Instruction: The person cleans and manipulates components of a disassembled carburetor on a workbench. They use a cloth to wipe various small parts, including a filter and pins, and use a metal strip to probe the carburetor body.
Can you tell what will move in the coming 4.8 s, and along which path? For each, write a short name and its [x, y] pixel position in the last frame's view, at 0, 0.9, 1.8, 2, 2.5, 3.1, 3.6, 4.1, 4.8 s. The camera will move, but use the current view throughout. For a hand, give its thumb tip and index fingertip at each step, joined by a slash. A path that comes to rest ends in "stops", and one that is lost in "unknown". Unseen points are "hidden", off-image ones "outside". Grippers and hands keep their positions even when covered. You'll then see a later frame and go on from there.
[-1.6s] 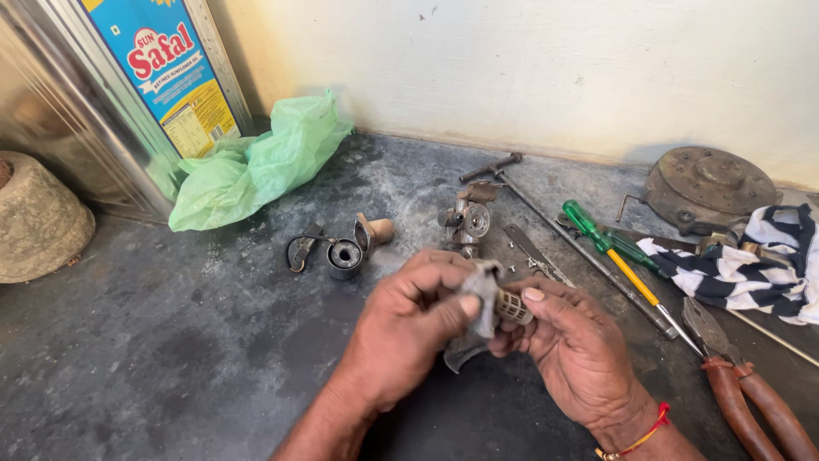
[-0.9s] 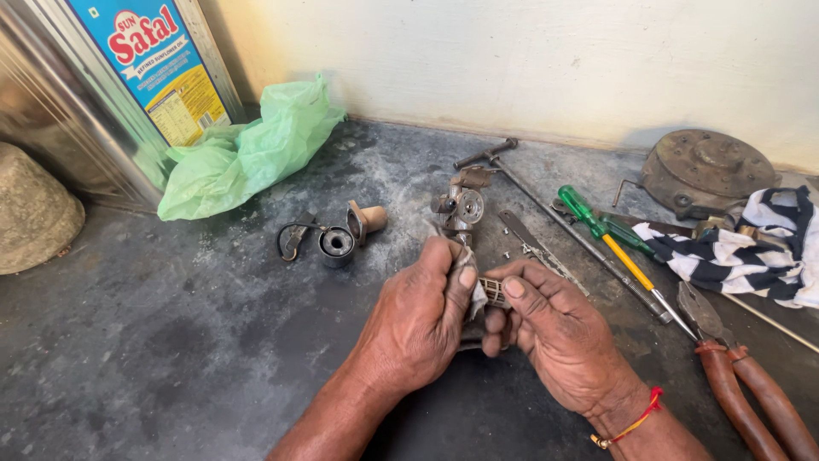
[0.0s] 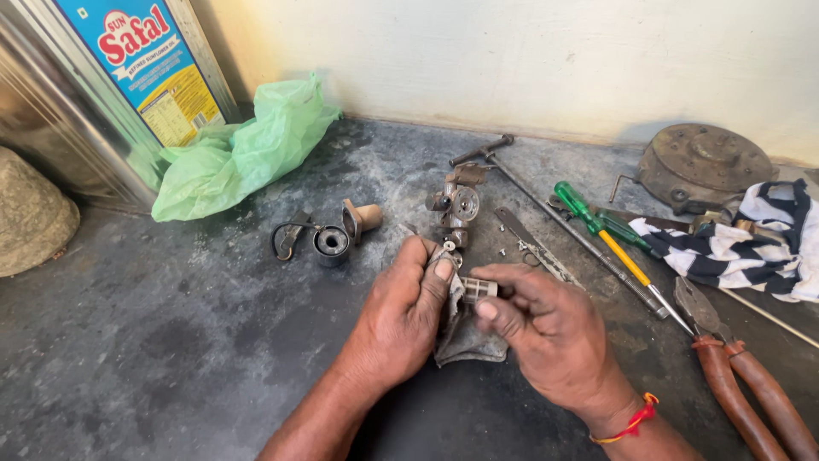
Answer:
small cylindrical plastic mesh filter: [476, 289] [478, 285] [509, 271] [497, 273] [488, 269] [492, 266] [420, 343] [489, 288] [478, 287]
grey cleaning rag: [461, 323] [468, 325] [459, 331] [459, 331] [485, 337] [474, 296] [436, 309] [462, 353] [458, 340]
left hand: [447, 260]/[442, 270] [449, 259]/[442, 266] [438, 262]/[446, 269] [441, 264]/[452, 269] [490, 297]/[469, 299] [501, 302]/[480, 263] [408, 228]/[409, 238] [470, 278]/[481, 267] [400, 246]/[421, 255]
right hand: [482, 306]/[477, 276] [495, 276]/[483, 295] [519, 291]/[498, 246] [521, 284]/[502, 245] [512, 282]/[492, 258] [518, 280]/[503, 273] [440, 349]/[421, 338] [500, 296]/[487, 274] [483, 307]/[482, 269]

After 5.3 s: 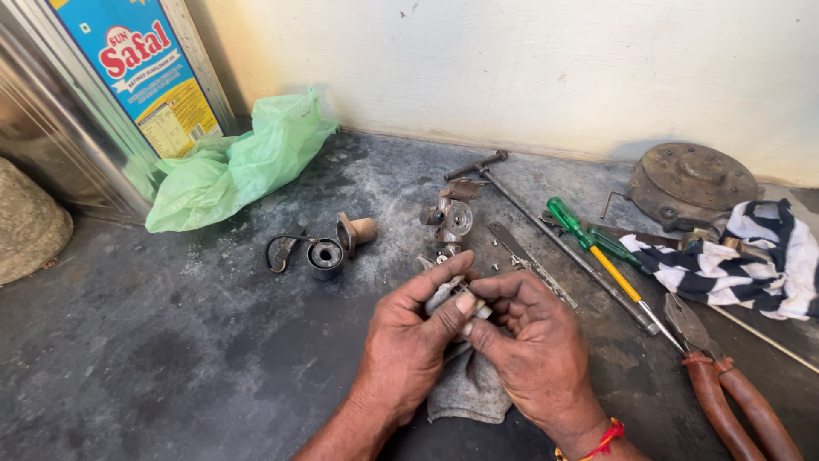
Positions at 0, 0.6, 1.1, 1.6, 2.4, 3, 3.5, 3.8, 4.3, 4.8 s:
small cylindrical plastic mesh filter: [468, 298] [480, 284] [435, 264] [446, 277] [466, 300] [493, 322] [479, 304] [471, 293] [447, 301] [434, 288]
grey cleaning rag: [467, 375] [463, 354] [450, 350] [466, 330] [517, 304] [508, 332] [467, 325] [488, 302] [558, 274] [559, 279]
left hand: [473, 304]/[472, 265] [427, 299]/[408, 243] [429, 281]/[416, 261] [461, 295]/[459, 305] [456, 297]/[464, 270] [484, 317]/[494, 287] [446, 288]/[467, 277] [468, 292]/[476, 271] [452, 310]/[452, 276] [443, 306]/[441, 276]
right hand: [466, 324]/[471, 294] [486, 305]/[493, 265] [448, 353]/[448, 334] [465, 313]/[460, 269] [555, 268]/[530, 251] [509, 281]/[480, 280] [470, 316]/[462, 268] [497, 283]/[492, 249] [577, 253]/[570, 233] [577, 257]/[567, 239]

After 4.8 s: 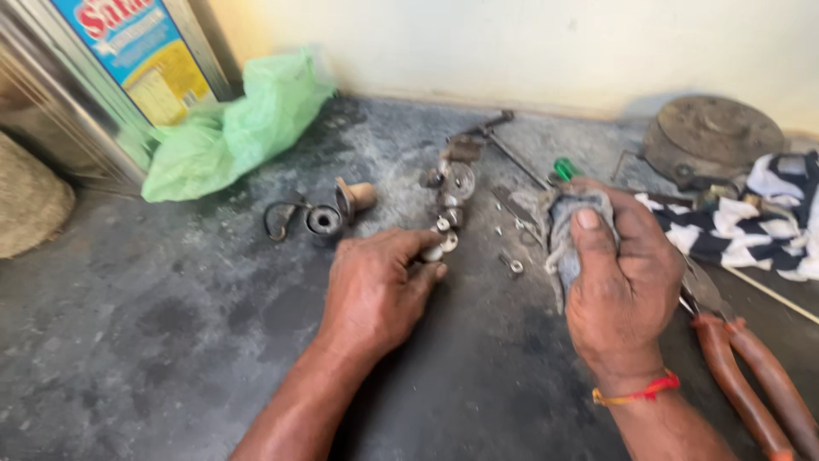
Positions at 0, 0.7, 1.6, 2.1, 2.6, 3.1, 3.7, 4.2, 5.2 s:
small cylindrical plastic mesh filter: [434, 252] [439, 245] [411, 203] [342, 188] [385, 219] [447, 241] [441, 243] [436, 245] [439, 237]
grey cleaning rag: [566, 239] [560, 245] [532, 235] [475, 264] [478, 280] [474, 287] [495, 287] [482, 287] [513, 278]
left hand: [444, 271]/[441, 240] [414, 229]/[421, 236] [388, 205]/[393, 204] [315, 185]/[324, 179] [359, 215]/[374, 189] [449, 251]/[456, 238] [420, 247]/[432, 212] [446, 245]/[454, 243] [420, 225]/[445, 207]
right hand: [585, 215]/[574, 197] [591, 224]/[576, 193] [560, 236]/[528, 196] [488, 289]/[464, 244] [476, 278]/[471, 228] [483, 265]/[486, 241] [502, 256]/[478, 250] [461, 285]/[480, 257] [521, 245]/[501, 222]

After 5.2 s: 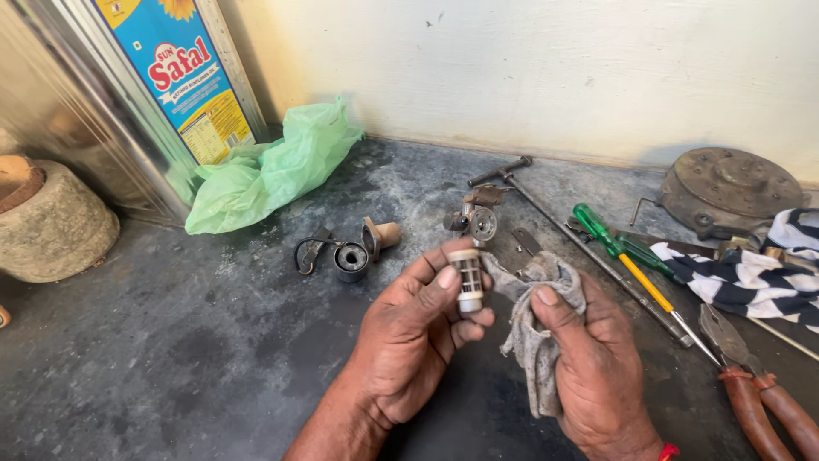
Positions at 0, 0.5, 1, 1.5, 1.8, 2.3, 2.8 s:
small cylindrical plastic mesh filter: [467, 280] [482, 278] [495, 277] [490, 295] [504, 311] [505, 292] [486, 294]
grey cleaning rag: [537, 323] [509, 336] [545, 311] [520, 342] [539, 330] [528, 332] [546, 322]
left hand: [450, 269]/[472, 251] [483, 292]/[491, 307] [481, 288]/[487, 270] [500, 314]/[490, 276] [510, 330]/[506, 295] [496, 293]/[494, 295] [466, 297]/[472, 272]
right hand: [546, 290]/[526, 267] [493, 308]/[499, 276] [548, 267]/[536, 265] [506, 302]/[494, 274] [534, 282]/[513, 265] [525, 289]/[531, 254] [574, 270]/[538, 253]

